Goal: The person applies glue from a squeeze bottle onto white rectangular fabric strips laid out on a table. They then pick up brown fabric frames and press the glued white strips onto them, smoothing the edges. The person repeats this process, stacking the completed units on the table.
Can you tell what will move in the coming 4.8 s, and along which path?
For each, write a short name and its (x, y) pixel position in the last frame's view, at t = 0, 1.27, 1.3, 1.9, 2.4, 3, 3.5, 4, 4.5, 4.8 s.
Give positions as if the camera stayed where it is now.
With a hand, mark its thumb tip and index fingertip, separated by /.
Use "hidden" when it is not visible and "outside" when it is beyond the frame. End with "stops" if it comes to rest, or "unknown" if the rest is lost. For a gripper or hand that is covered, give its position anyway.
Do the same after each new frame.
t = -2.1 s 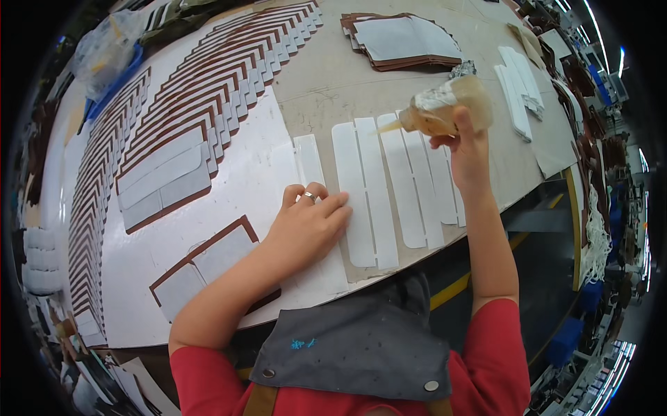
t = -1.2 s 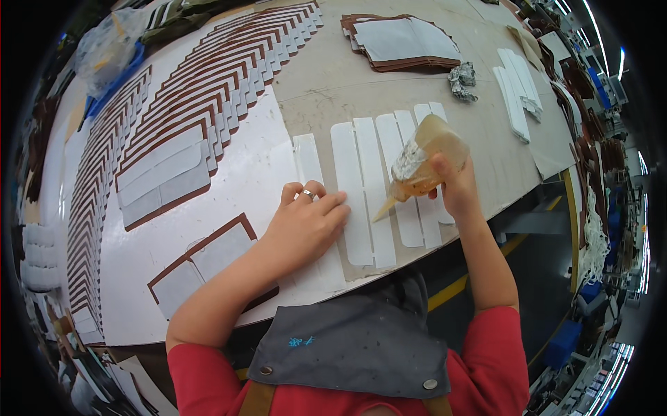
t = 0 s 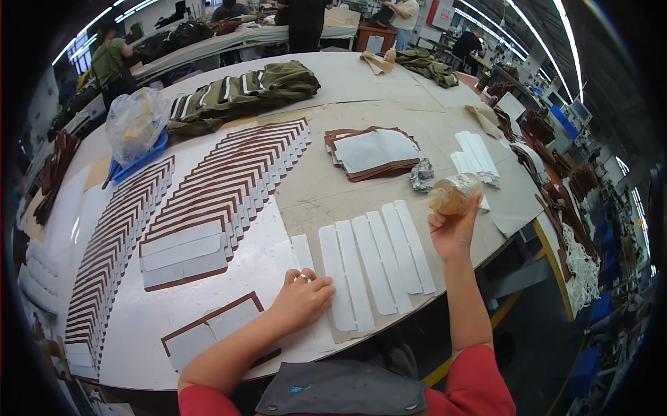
glue squeeze bottle: (454, 196) (395, 199) (396, 201) (409, 268) (429, 198) (406, 186) (418, 233) (432, 209) (409, 186) (417, 215)
left hand: (328, 299)/(329, 292) (326, 301)/(330, 292) (326, 301)/(330, 291) (323, 299)/(329, 290) (328, 299)/(328, 292) (365, 308)/(370, 294) stops
right hand: (479, 192)/(448, 187) (391, 197)/(402, 189) (393, 199)/(403, 191) (411, 268)/(411, 257) (438, 192)/(428, 189) (405, 182)/(409, 176) (422, 228)/(420, 220) (439, 209)/(433, 201) (411, 181)/(409, 179) (420, 211)/(421, 203)

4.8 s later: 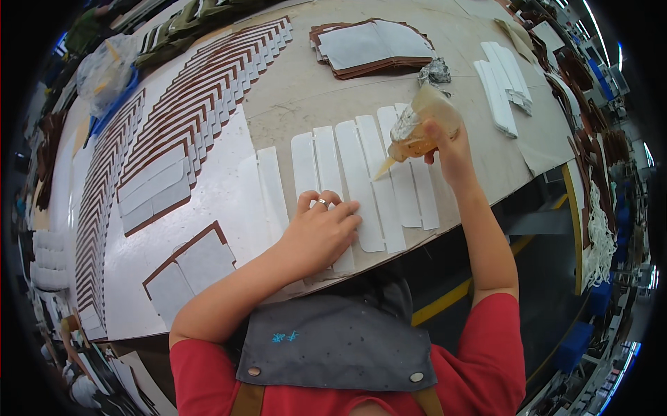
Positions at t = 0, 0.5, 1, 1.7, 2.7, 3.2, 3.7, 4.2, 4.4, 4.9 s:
glue squeeze bottle: (422, 125) (443, 212) (445, 109) (430, 95) (475, 131) (444, 82) (457, 125) (472, 166) (473, 107) (449, 84)
right hand: (425, 120)/(428, 110) (431, 254)/(447, 178) (436, 120)/(459, 95) (426, 92)/(442, 85) (489, 133)/(475, 119) (443, 77)/(454, 76) (463, 120)/(465, 113) (486, 167)/(478, 150) (481, 106)/(477, 99) (451, 79)/(460, 78)

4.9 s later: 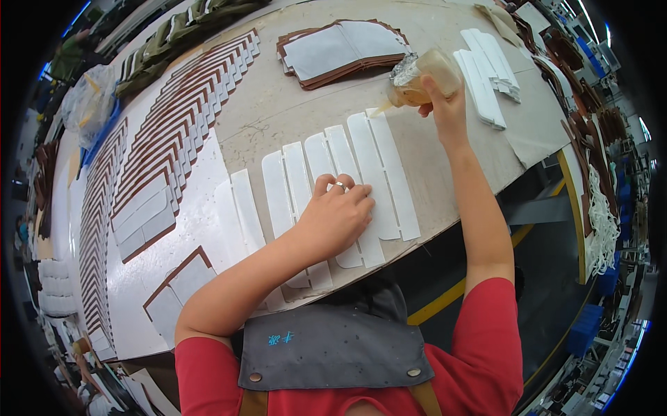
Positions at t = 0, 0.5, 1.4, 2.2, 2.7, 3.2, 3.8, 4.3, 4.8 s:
glue squeeze bottle: (422, 81) (446, 150) (466, 114) (444, 97) (465, 155) (538, 159) (460, 186) stops
white slotted fabric strip: (241, 226) (241, 226) (241, 226) (241, 226) (241, 226) (241, 226) (241, 226) (252, 244) (155, 263)
left hand: (363, 218)/(366, 204) (361, 217)/(364, 203) (362, 215)/(366, 203) (363, 216)/(365, 203) (361, 213)/(364, 201) (345, 203)/(346, 187) (259, 303)/(256, 297) (266, 299)/(264, 294) (138, 286)/(132, 286)
right hand: (423, 76)/(436, 73) (450, 150)/(453, 129) (455, 123)/(482, 99) (444, 94)/(454, 87) (471, 155)/(474, 138) (565, 171)/(538, 148) (430, 145)/(438, 117) (269, 212)/(260, 190) (238, 218)/(250, 181)

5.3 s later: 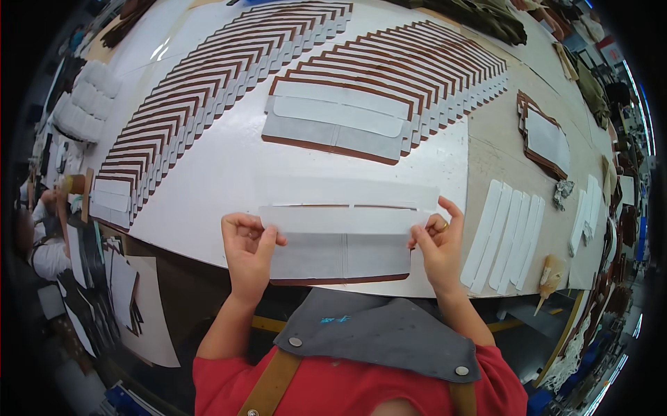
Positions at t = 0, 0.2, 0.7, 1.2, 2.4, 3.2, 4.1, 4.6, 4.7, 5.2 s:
white slotted fabric strip: (349, 206) (339, 236) (340, 234) (342, 235) (343, 235) (336, 236) (339, 236) (325, 189) (324, 147) (327, 118)
brown-edged grey fabric panel: (344, 253) (344, 253) (344, 253) (344, 253) (344, 253) (344, 253) (339, 252) (320, 206) (321, 162) (324, 132)
left hand: (270, 229)/(256, 220) (278, 260)/(275, 252) (281, 259)/(285, 237) (280, 260)/(285, 237) (325, 254)/(334, 237) (310, 256)/(317, 233) (281, 235)/(280, 198) (265, 169)/(266, 156) (259, 126)/(260, 114) (268, 100)/(261, 82)
right hand: (415, 229)/(434, 198) (402, 256)/(414, 227) (403, 253)/(401, 233) (404, 249)/(401, 229) (355, 219)/(353, 215) (355, 214)/(359, 195) (402, 218)/(400, 199) (394, 196)/(398, 192) (398, 147)/(398, 144) (399, 117)/(407, 105)

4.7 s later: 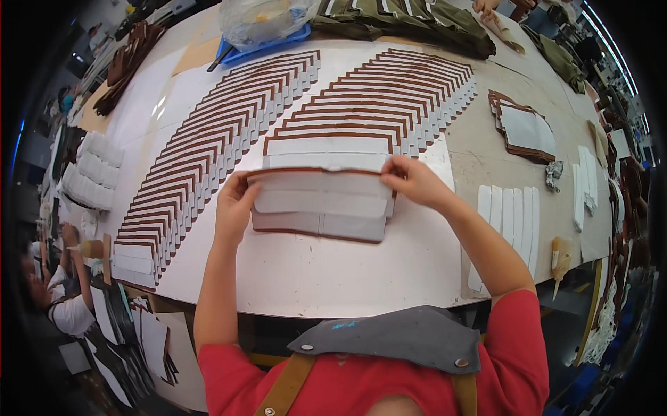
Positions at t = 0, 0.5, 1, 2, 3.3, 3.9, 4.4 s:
white slotted fabric strip: (321, 193) (318, 165) stops
white slotted fabric strip: (490, 210) (490, 210) (490, 210) (490, 210) (483, 238) (472, 175) (488, 183)
brown-edged grey fabric panel: (320, 208) (319, 180) stops
small bunch of brown-edged grey panels: (525, 129) (525, 129) (525, 129) (539, 108) (377, 267) (375, 277) (379, 273)
left hand: (260, 185)/(258, 174) (264, 158)/(254, 142) (260, 160)/(259, 152) (313, 170)/(313, 158) (319, 250)/(316, 210) (365, 263)/(372, 237) (380, 238)/(377, 238)
right hand: (385, 180)/(385, 177) (382, 151)/(387, 137) (378, 152)/(373, 150) (546, 122)/(545, 117) (486, 187)/(487, 185) (528, 184)/(527, 174) (543, 196)/(542, 182)

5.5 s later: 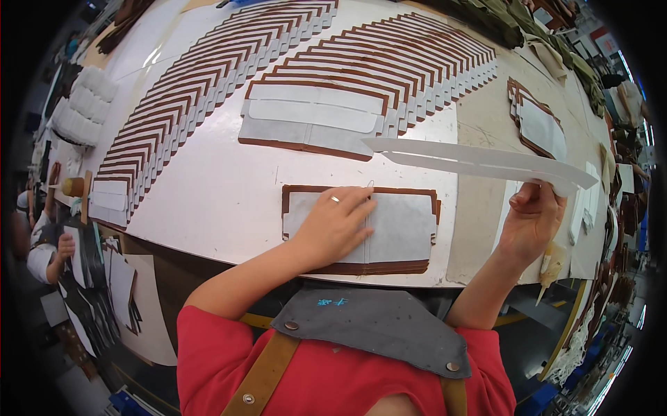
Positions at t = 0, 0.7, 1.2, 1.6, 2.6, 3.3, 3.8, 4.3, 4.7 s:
white slotted fabric strip: (482, 163) (457, 175) (405, 198) (372, 238) (371, 236) (372, 236) (377, 235) (379, 237) (373, 235)
small bunch of brown-edged grey panels: (363, 231) (371, 262) (371, 262) (371, 262) (371, 262) (371, 262) (371, 262) (371, 262) (372, 252)
left hand: (366, 231)/(374, 204) (325, 214)/(320, 179) (310, 201)/(313, 187) (299, 245)/(289, 240) (308, 240)/(315, 218) (305, 240)/(312, 220) (354, 256)/(369, 238) (351, 254)/(367, 236) (346, 218)/(358, 197)
right hand: (550, 186)/(546, 171) (530, 194)/(526, 178) (478, 221)/(481, 204) (429, 268)/(444, 249) (428, 264)/(428, 246) (425, 261)/(427, 239) (394, 236)/(393, 227) (386, 214)/(386, 209) (392, 221)/(391, 216)

